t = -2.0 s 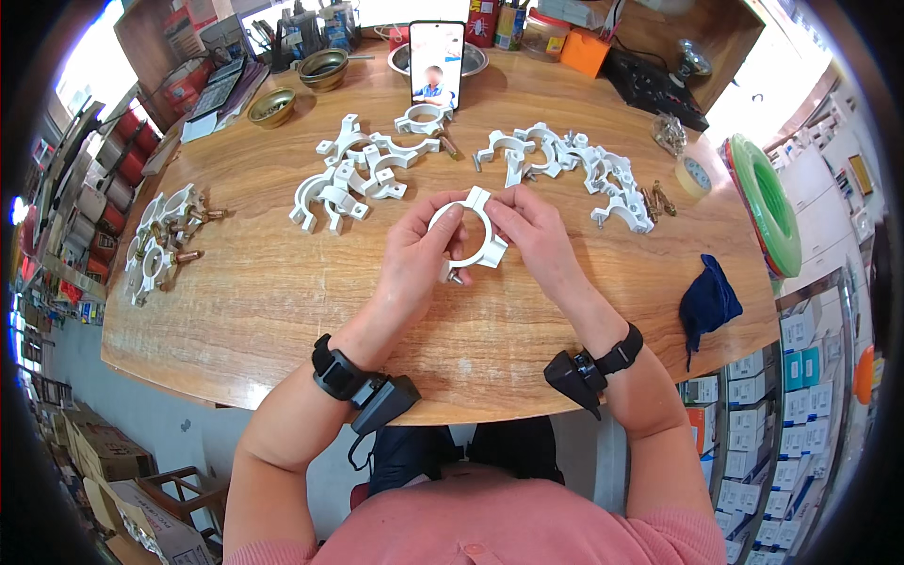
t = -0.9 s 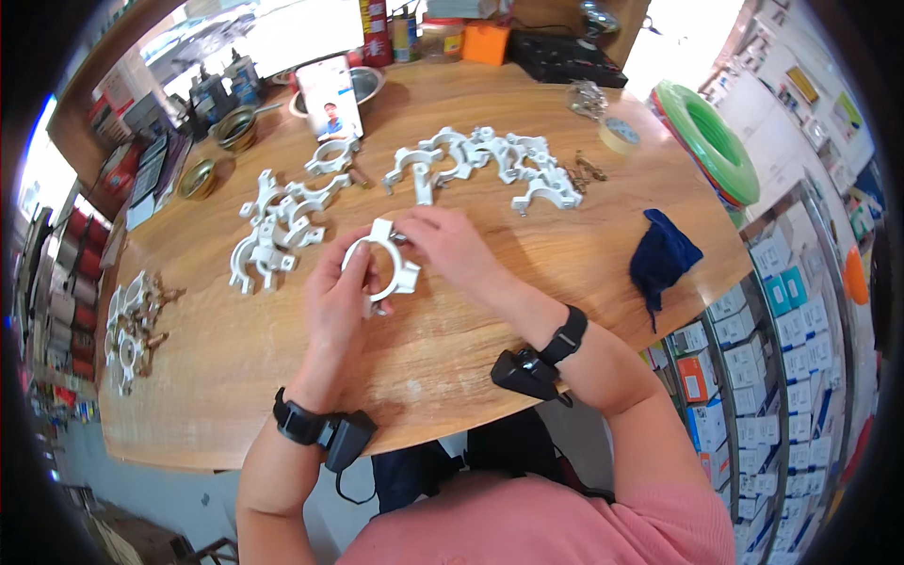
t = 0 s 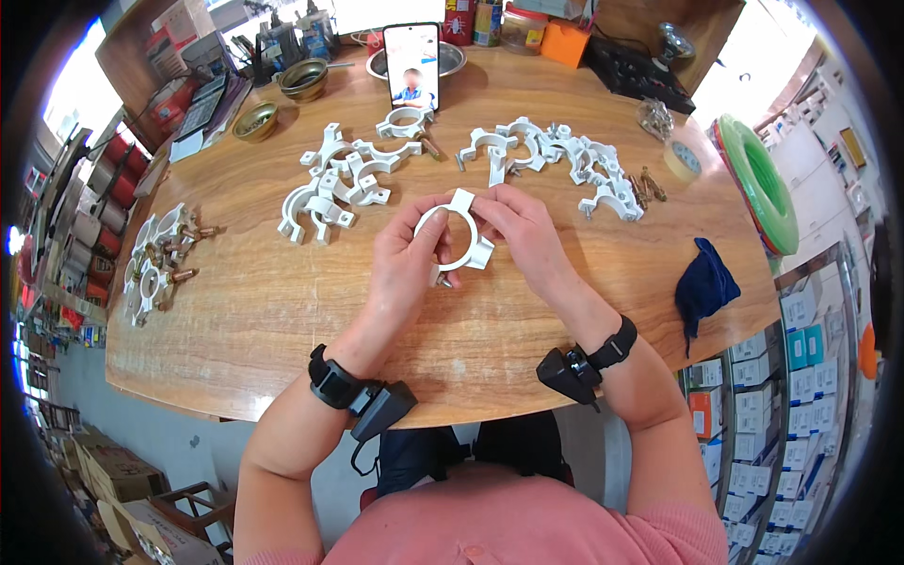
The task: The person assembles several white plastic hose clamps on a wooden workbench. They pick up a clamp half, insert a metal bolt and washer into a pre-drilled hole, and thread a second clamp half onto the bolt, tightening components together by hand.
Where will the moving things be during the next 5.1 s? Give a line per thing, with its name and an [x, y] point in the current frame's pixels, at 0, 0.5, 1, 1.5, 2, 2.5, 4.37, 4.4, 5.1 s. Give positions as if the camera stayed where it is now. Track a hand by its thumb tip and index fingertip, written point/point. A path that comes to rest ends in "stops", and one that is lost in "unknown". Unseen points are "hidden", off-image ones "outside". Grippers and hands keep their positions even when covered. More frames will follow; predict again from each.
white plastic ring clamp: [451, 234] [439, 240] [439, 308] [452, 270] [449, 276] [449, 271] [444, 271] [445, 271] [390, 202]
small silver screw: [456, 206] [449, 202] [474, 303] hidden hidden hidden hidden hidden hidden
brass expansion bolt: [653, 185] [655, 174] [658, 162] [466, 202] [461, 210] [467, 206] [457, 211] [457, 211] [454, 200]
left hand: [443, 215]/[453, 201] [415, 199]/[439, 212] [441, 228]/[469, 247] [441, 209]/[459, 192] [436, 208]/[454, 192] [430, 204]/[450, 195] [436, 208]/[451, 209] [439, 210]/[453, 210] [369, 177]/[382, 171]
right hand: [479, 203]/[470, 212] [657, 176]/[662, 169] [640, 166]/[643, 167] [490, 208]/[482, 186] [491, 215]/[491, 202] [485, 208]/[483, 194] [487, 212]/[494, 208] [488, 211]/[495, 210] [494, 205]/[502, 205]

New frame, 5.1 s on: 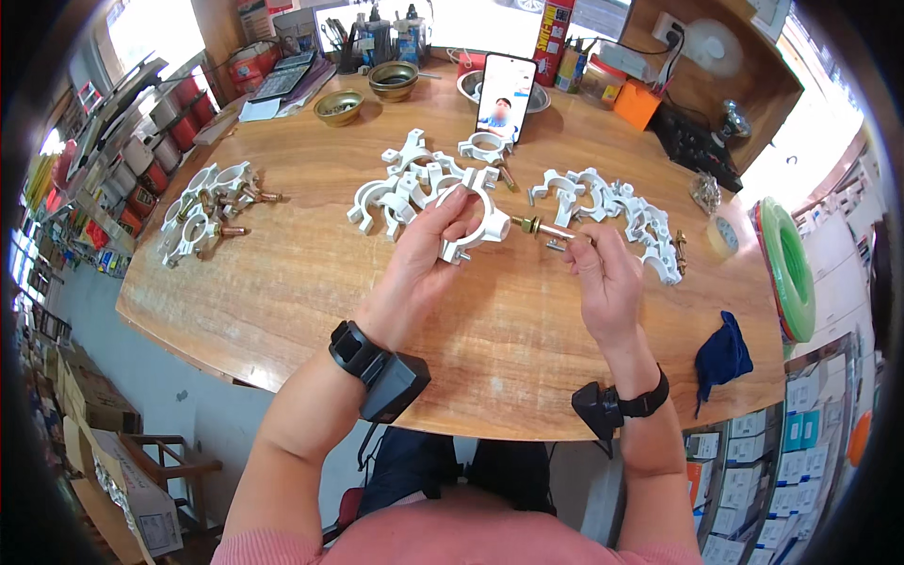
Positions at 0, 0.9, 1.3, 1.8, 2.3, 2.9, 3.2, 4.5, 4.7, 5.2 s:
white plastic ring clamp: [470, 216] [460, 211] [463, 215] [463, 223] [463, 222] [462, 221] [463, 217] [447, 232] [451, 234] [461, 222]
brass expansion bolt: [544, 229] [537, 229] [527, 234] [530, 235] [529, 231] [526, 232] [533, 225] [498, 230] [517, 231] [520, 229]
left hand: [459, 188]/[468, 185] [468, 201]/[487, 197] [475, 203]/[487, 207] [475, 210]/[485, 208] [473, 208]/[480, 207] [473, 207]/[484, 207] [473, 201]/[484, 203] [451, 203]/[461, 199] [455, 203]/[464, 197] [467, 199]/[478, 201]
right hand: [571, 242]/[576, 243] [556, 242]/[557, 229] [559, 231]/[551, 228] [554, 243]/[547, 235] [559, 231]/[552, 237] [560, 231]/[551, 238] [562, 224]/[552, 232] [625, 227]/[625, 210] [531, 251]/[536, 224] [550, 242]/[554, 236]

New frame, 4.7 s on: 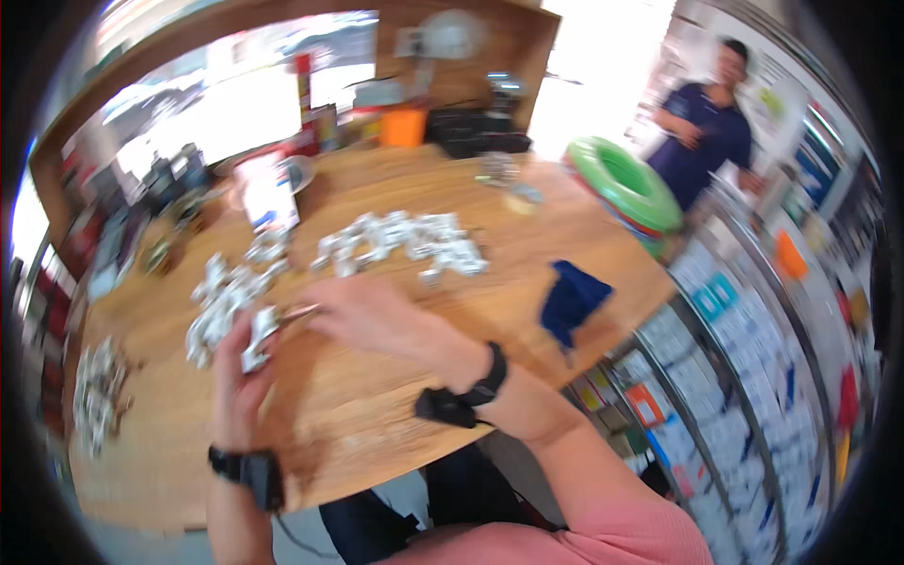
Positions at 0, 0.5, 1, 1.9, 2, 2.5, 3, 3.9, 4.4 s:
white plastic ring clamp: [257, 339] [251, 328] [249, 326] [250, 337] [252, 334] [249, 339] [258, 331] [261, 326] [145, 334]
brass expansion bolt: [295, 314] [319, 303] [329, 296] [287, 320] [288, 321] [279, 324] [322, 302] [330, 303] [214, 283]
left hand: [247, 312]/[253, 303] [250, 306]/[260, 303] [249, 307]/[260, 299] [239, 312]/[253, 306] [240, 310]/[254, 303] [236, 314]/[246, 308] [248, 307]/[263, 302] [259, 302]/[274, 299] [138, 321]/[156, 323]
right hand: [313, 323]/[309, 298] [321, 309]/[326, 301] [324, 306]/[326, 295] [308, 317]/[315, 306] [308, 316]/[316, 304] [305, 321]/[313, 304] [320, 313]/[325, 303] [328, 304]/[341, 319] [346, 259]/[345, 264]

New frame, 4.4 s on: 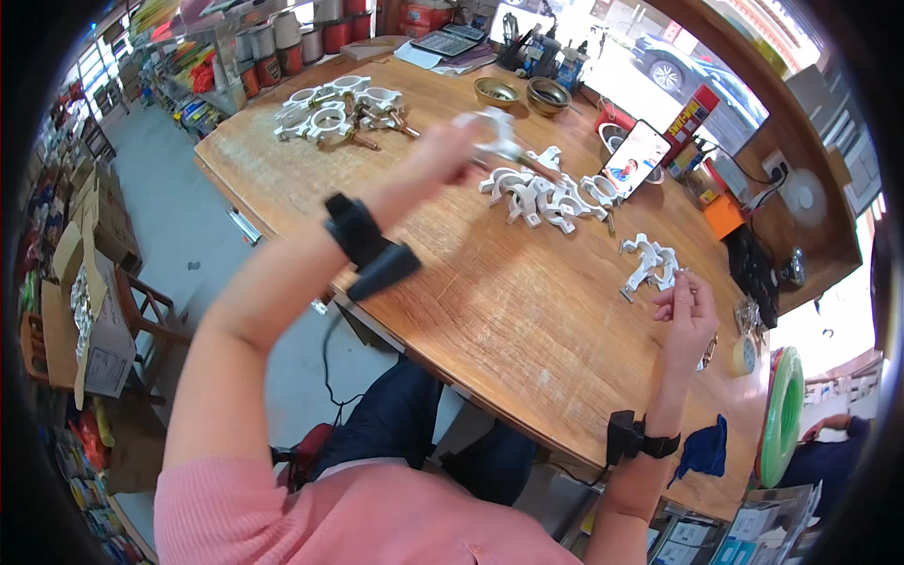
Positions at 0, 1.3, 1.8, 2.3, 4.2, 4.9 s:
white plastic ring clamp: [487, 136] [369, 140] stops
brass expansion bolt: [537, 167] hidden hidden [415, 147] stops
bunch of keys: hidden [756, 324] [762, 340] [809, 418] outside [649, 526]
left hand: [481, 121]/[490, 139] [261, 129]/[251, 122] [200, 171]/[195, 169] [184, 233]/[188, 233] [358, 250]/[364, 252] [397, 360]/[373, 358]
right hand: [685, 279]/[676, 279] [754, 354]/[760, 346] [763, 356]/[764, 360] [835, 430]/[835, 424] outside/[719, 564] [685, 539]/[698, 531]

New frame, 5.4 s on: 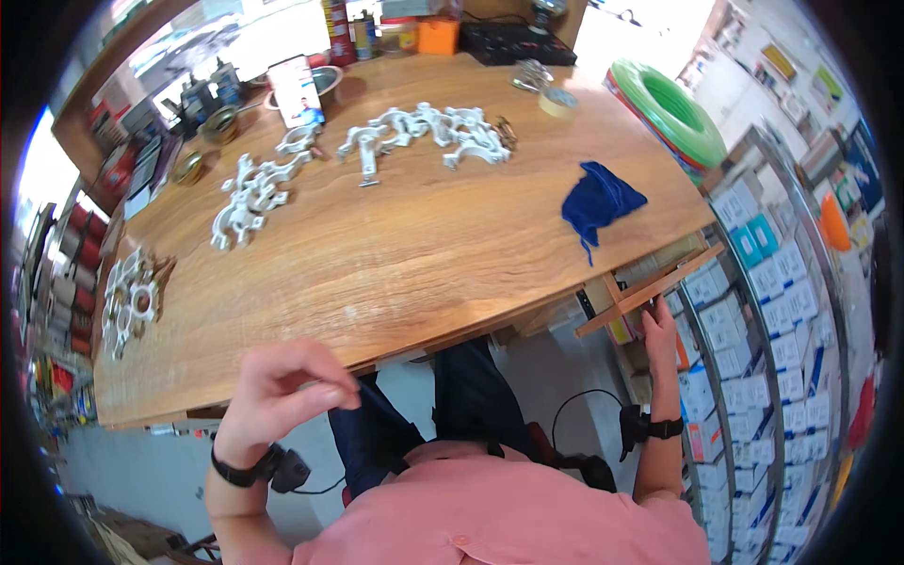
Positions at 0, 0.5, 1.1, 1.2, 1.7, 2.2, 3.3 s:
white plastic clamp half: [369, 157] [369, 157] [369, 157] [369, 159] [386, 150] [299, 165] [299, 165]
left hand: [341, 395]/[345, 389] [345, 299]/[351, 318] [243, 167]/[255, 170] [248, 173]/[260, 176] [260, 174]/[272, 179] [259, 178]/[269, 181] [338, 210]/[357, 203]
right hand: [645, 312]/[655, 288] [559, 256]/[560, 252] [367, 150]/[366, 139] [368, 146]/[372, 134] [397, 128]/[399, 117] [365, 179]/[369, 175] [464, 175]/[459, 157]

